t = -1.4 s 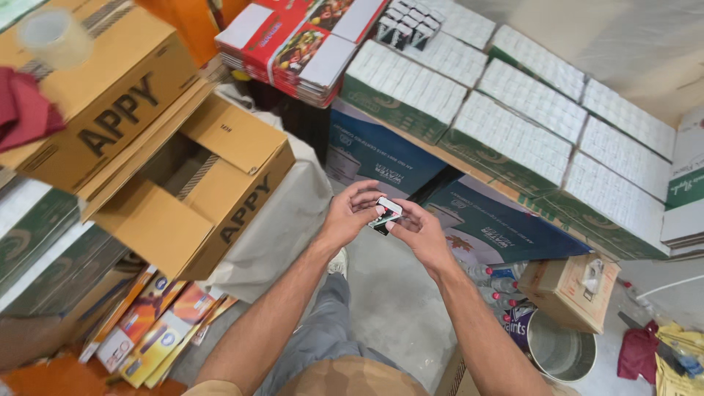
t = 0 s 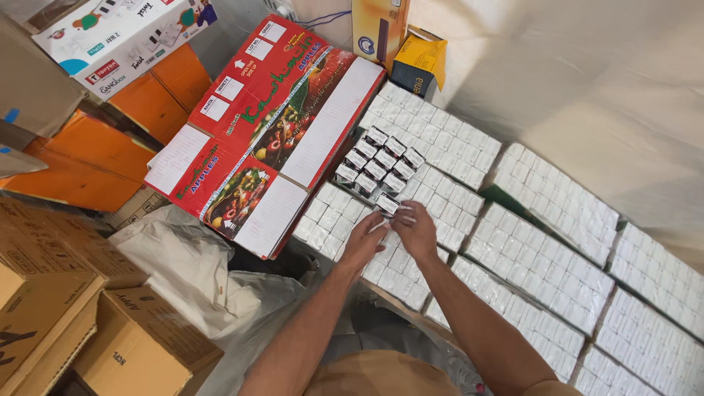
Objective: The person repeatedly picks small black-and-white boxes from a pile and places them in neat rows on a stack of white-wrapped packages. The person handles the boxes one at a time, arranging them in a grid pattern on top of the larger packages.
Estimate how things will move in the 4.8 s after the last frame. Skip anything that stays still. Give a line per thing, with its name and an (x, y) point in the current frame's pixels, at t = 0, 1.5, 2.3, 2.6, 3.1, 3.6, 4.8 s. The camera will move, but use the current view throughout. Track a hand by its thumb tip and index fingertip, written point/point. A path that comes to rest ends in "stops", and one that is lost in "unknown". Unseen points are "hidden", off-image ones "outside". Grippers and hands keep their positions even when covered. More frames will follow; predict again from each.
left hand: (388, 225)/(379, 211) outside/(209, 384) outside outside outside outside outside
right hand: (394, 225)/(401, 201) (249, 359)/(242, 347) outside outside outside outside outside

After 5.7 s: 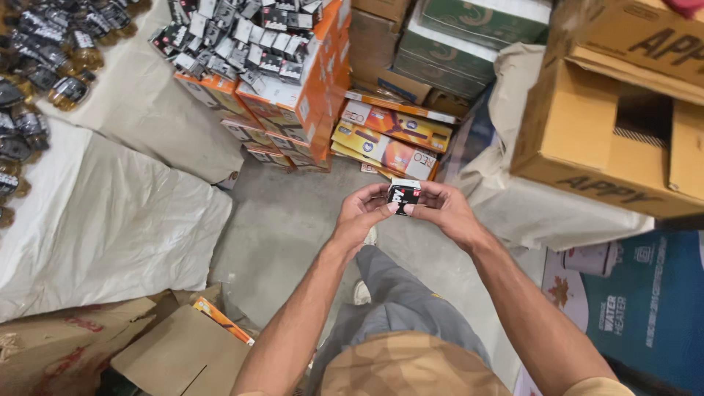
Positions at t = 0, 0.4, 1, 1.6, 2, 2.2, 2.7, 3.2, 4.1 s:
small black-and-white Appy drink box: (404, 197) (559, 261) outside outside outside outside outside outside outside
left hand: (398, 206)/(389, 185) (566, 278)/(561, 248) outside outside outside outside outside outside outside
right hand: (399, 212)/(398, 185) (571, 286)/(581, 257) outside outside outside outside outside outside outside

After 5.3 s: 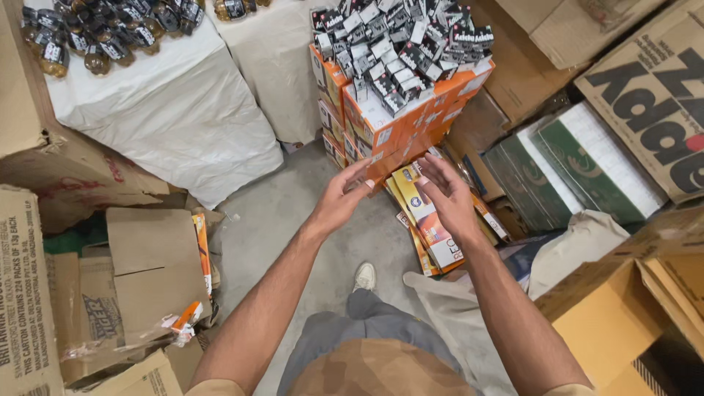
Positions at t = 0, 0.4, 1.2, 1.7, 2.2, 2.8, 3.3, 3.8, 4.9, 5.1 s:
small black-and-white Appy drink box: hidden hidden hidden hidden (401, 28) (409, 53) (425, 148) (484, 299) outside outside
left hand: (372, 180)/(371, 153) (380, 96)/(377, 72) (364, 21)/(369, 15) (374, 28)/(374, 34) outside/(393, 10) (411, 36)/(409, 37) (417, 130)/(428, 122) (485, 291)/(505, 283) outside outside
right hand: (421, 180)/(427, 151) (427, 89)/(432, 64) (387, 15)/(399, 17) (383, 7)/(391, 20) outside (408, 36)/(417, 16) (432, 134)/(452, 121) (484, 310)/(521, 308) outside outside

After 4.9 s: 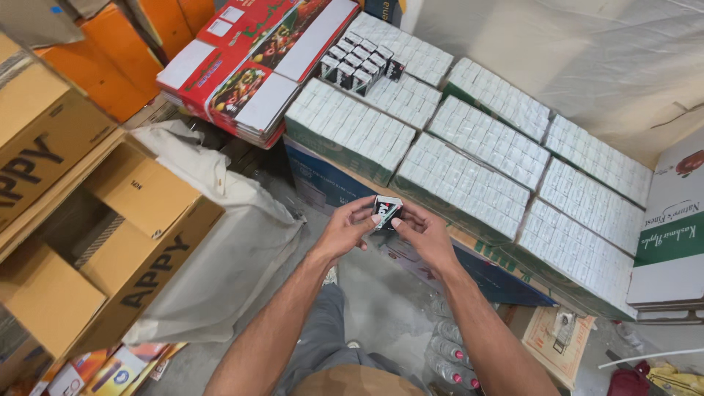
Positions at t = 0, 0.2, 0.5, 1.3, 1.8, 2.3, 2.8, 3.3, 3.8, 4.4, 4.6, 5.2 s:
small black-and-white Appy drink box: (385, 212) (389, 171) (392, 132) (389, 80) (384, 76) (384, 76) (384, 76) hidden hidden hidden hidden hidden
left hand: (381, 217)/(377, 196) (385, 166)/(382, 151) (383, 119)/(382, 116) (397, 63)/(384, 69) (388, 58)/(383, 58) (319, 68)/(310, 51) (196, 261)/(163, 240) outside outside outside outside outside
right hand: (394, 222)/(401, 200) (396, 172)/(405, 157) (393, 131)/(403, 116) (392, 81)/(399, 70) (393, 72)/(393, 68) (341, 52)/(326, 39) (217, 198)/(183, 180) outside outside outside outside outside

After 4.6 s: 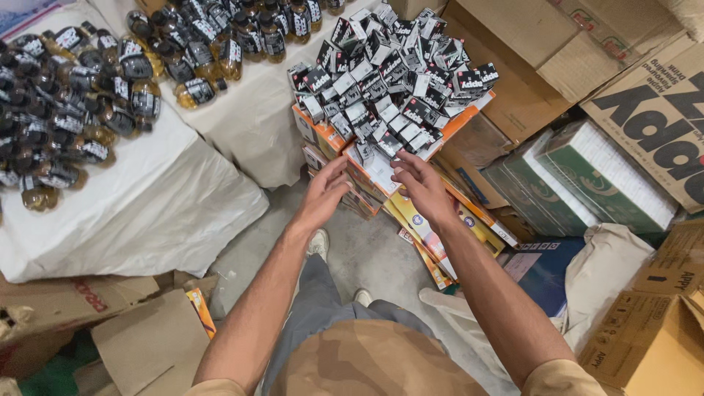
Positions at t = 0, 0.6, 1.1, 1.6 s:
small black-and-white Appy drink box: (389, 144) (389, 144) (370, 136) (416, 152)
left hand: (349, 185)/(345, 152) (352, 134)/(351, 118) (346, 113)/(347, 120) (406, 121)/(409, 117)
right hand: (395, 170)/(398, 150) (369, 119)/(380, 116) (366, 102)/(374, 107) (420, 119)/(435, 105)

